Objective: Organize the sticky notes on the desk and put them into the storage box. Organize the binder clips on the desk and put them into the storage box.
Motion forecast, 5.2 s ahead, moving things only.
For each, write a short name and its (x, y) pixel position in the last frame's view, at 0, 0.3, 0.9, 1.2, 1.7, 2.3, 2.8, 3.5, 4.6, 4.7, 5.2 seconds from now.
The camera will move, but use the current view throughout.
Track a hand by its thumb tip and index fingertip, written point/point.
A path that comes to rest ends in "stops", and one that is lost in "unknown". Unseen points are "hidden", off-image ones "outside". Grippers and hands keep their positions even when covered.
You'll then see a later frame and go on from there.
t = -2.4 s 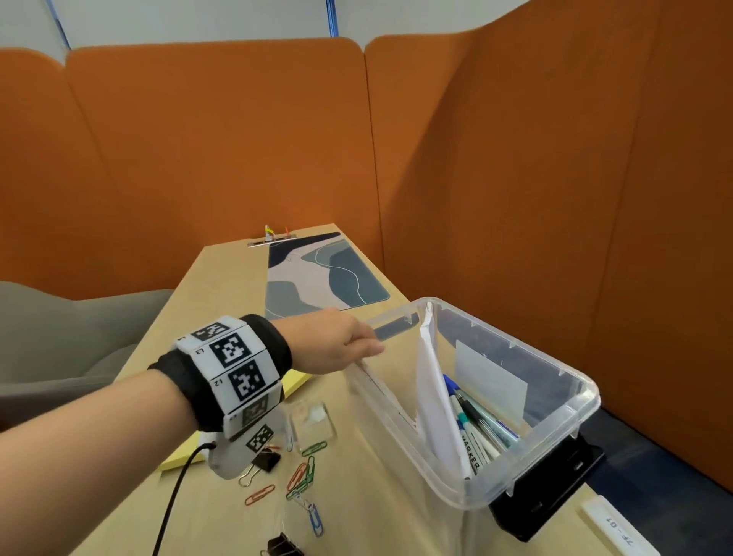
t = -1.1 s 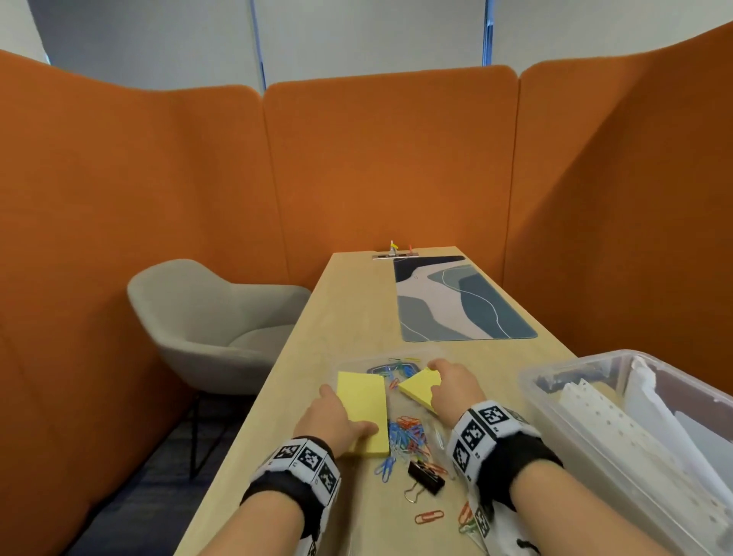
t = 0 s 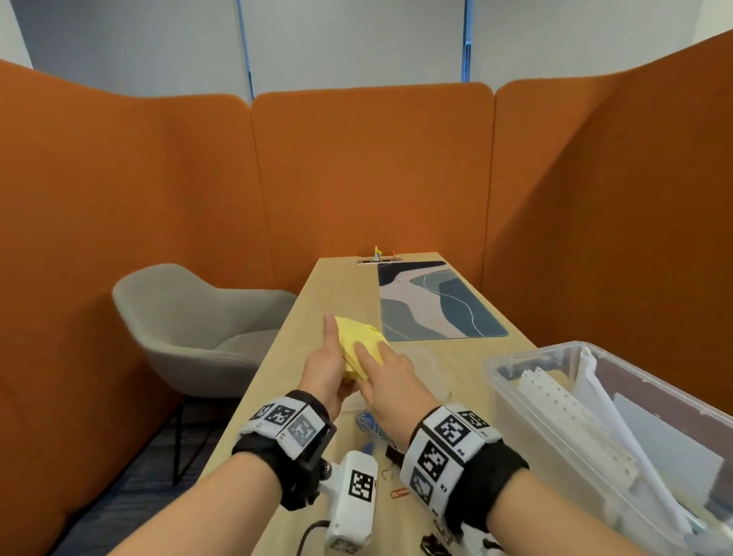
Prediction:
large yellow sticky note pad: (353, 347) (378, 368) (435, 390) (460, 375) (504, 362) hidden hidden hidden (534, 372) stops
small yellow sticky note pad: (365, 340) (380, 339) (437, 353) (458, 347) (489, 325) hidden hidden hidden (549, 395) stops
small clear plastic box: (429, 435) (429, 435) (429, 435) (429, 435) (429, 435) hidden hidden hidden (414, 446) (408, 441) (420, 449)
left hand: (337, 317)/(362, 343) (364, 342)/(366, 348) (448, 337)/(440, 354) (464, 443)/(455, 364) (488, 360)/(494, 332) unknown
right hand: (361, 377)/(355, 345) (398, 350)/(416, 333) (448, 356)/(454, 355) (462, 358)/(476, 345) (504, 362)/(498, 328) unknown

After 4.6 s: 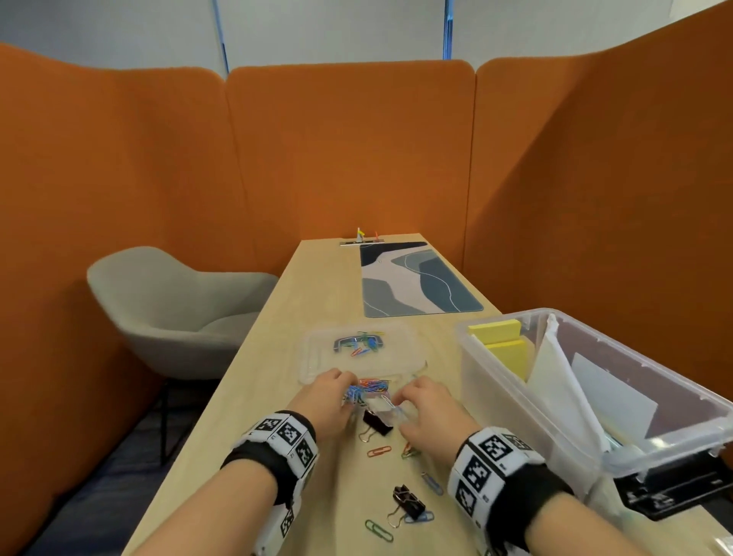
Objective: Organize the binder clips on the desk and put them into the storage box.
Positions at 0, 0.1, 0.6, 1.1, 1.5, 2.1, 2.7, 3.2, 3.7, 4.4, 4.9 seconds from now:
black binder clip: (377, 423) (377, 423) (372, 425) (369, 407) (355, 401) (371, 426) (369, 422) (368, 425) (371, 424) (381, 397) (377, 379)
black binder clip: (408, 501) (408, 501) (408, 501) (393, 483) (397, 386) (398, 381) (399, 378) (413, 370) (415, 371) hidden hidden
small clear plastic box: (386, 406) (380, 402) (389, 407) (402, 413) stops
left hand: (354, 400)/(359, 377) (360, 409)/(365, 381) (377, 432)/(376, 414) (367, 395)/(357, 406) (374, 369)/(354, 375) (402, 389)/(401, 395) (394, 387)/(391, 390) (400, 383)/(401, 391) (399, 373)/(406, 390) (391, 361)/(401, 383) (394, 376)/(389, 395)
right hand: (401, 413)/(389, 393) (394, 426)/(384, 402) (380, 394)/(388, 397) (398, 485)/(395, 475) (403, 384)/(410, 392) (406, 373)/(416, 377) (419, 351)/(414, 341) (406, 368)/(393, 348) (423, 356)/(408, 362) (387, 377)/(390, 409) (404, 362)/(396, 378)

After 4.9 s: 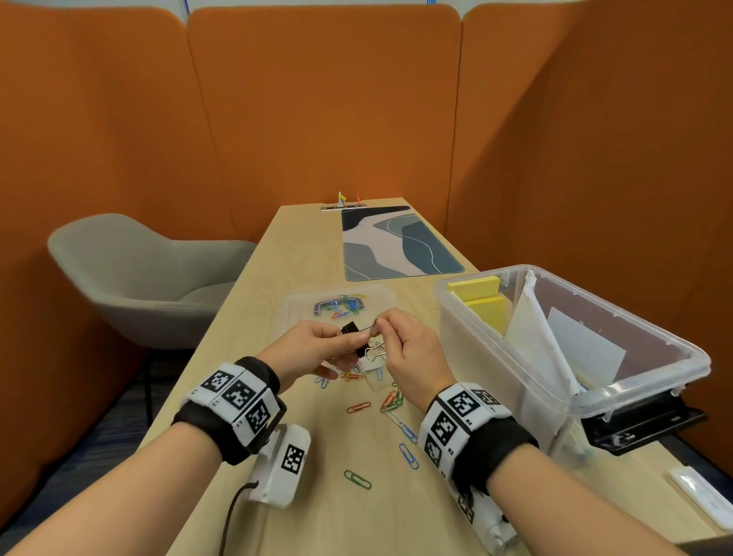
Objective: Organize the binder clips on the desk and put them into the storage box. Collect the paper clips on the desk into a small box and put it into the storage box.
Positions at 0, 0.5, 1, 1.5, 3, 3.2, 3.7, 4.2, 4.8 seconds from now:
black binder clip: (354, 337) (368, 322) (383, 323) (369, 332) hidden hidden hidden hidden hidden
left hand: (372, 334)/(367, 353) (352, 335)/(370, 336) (367, 332)/(374, 336) (340, 324)/(346, 326) unknown
right hand: (381, 320)/(374, 336) (382, 311)/(376, 307) (369, 321)/(376, 331) (399, 302)/(390, 315) unknown

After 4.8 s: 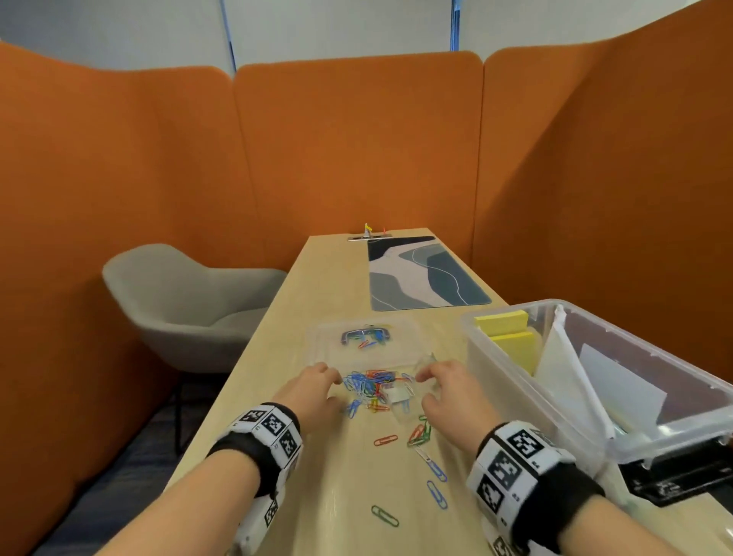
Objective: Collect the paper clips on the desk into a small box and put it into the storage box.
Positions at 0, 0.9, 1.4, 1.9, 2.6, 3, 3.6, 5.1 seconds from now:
clear storage box lid with handle: (366, 342) (340, 361) (305, 375) (288, 343) (332, 298) (305, 292) (331, 340) (333, 338)
small clear plastic box: (403, 387) (388, 393) (401, 373) (397, 369) (424, 331) (424, 329) (403, 334) (305, 355)
left hand: (338, 395)/(342, 376) (282, 390)/(271, 391) (236, 393)/(222, 400) (240, 298)/(230, 315) (306, 274)/(283, 282) (250, 274)/(249, 295) (287, 343)/(269, 347) (315, 346)/(302, 345)
right hand: (427, 390)/(412, 374) (426, 399)/(422, 391) (426, 387)/(419, 349) (430, 364)/(428, 368) (438, 353)/(429, 343) (429, 348)/(430, 336) (406, 356)/(401, 344) (375, 380)/(385, 389)

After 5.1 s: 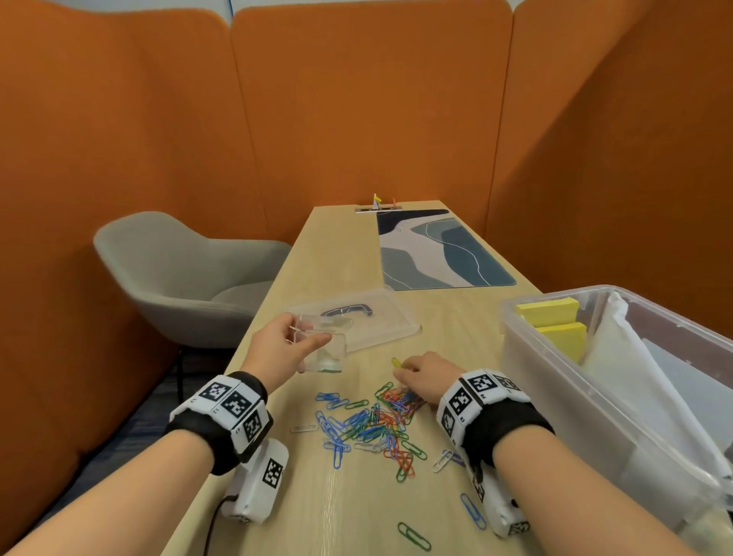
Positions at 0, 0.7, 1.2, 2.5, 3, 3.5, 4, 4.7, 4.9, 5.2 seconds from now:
small clear plastic box: (320, 344) (309, 348) (391, 357) (437, 346) (440, 351) (434, 352) (418, 358) (427, 348) (436, 348) (428, 347)
first bunch of colored paper clips: hidden hidden (375, 451) (398, 474) (386, 444) (371, 404) (415, 365) (425, 358) (435, 356) (426, 355)
left hand: (328, 331)/(313, 329) (315, 326)/(300, 334) (386, 342)/(385, 360) (436, 531)/(456, 474) (399, 504)/(413, 417) (375, 421)/(385, 413) (416, 350)/(418, 324) (369, 387)/(364, 366) (401, 402)/(372, 373) (425, 476)/(433, 412)
right hand: (395, 370)/(405, 379) (348, 412)/(331, 407) (373, 395)/(381, 362) (415, 372)/(453, 294) (409, 379)/(457, 302) (402, 389)/(450, 313) (395, 385)/(423, 313) (404, 367)/(438, 334) (415, 358)/(445, 327) (414, 359)/(443, 333)

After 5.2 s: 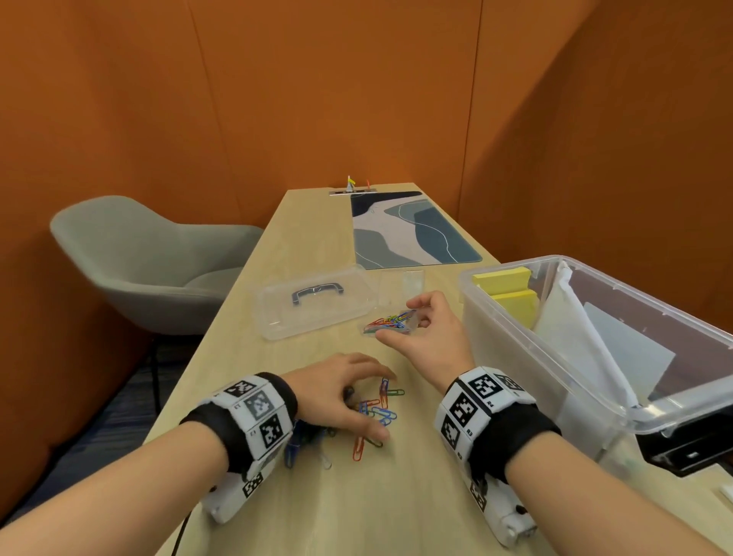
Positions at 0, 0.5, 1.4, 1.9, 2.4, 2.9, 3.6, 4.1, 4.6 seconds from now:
small clear plastic box: (392, 316) (389, 316) (390, 316) (391, 309) (376, 330) (378, 328) (389, 323) stops
first bunch of colored paper clips: (388, 323) (385, 324) (386, 323) (390, 313) (374, 334) (376, 336) (387, 329) stops
second bunch of colored paper clips: (312, 430) (320, 406) (384, 293) hidden hidden hidden hidden hidden hidden
third bunch of colored paper clips: hidden hidden (367, 424) (367, 424) (367, 424) (367, 424) (367, 424) (351, 411) (360, 415)
left hand: (388, 434)/(398, 378) (345, 433)/(351, 374) (391, 292)/(397, 284) (379, 291)/(383, 294) (375, 303)/(379, 305) (289, 410)/(271, 376) (284, 497)/(297, 407) (375, 455)/(367, 366) (357, 421)/(371, 415)
right hand: (378, 329)/(406, 303) (371, 333)/(403, 303) (367, 332)/(404, 298) (370, 327)/(408, 295) (359, 354)/(387, 303) (358, 359)/(385, 314) (365, 346)/(399, 307) stops

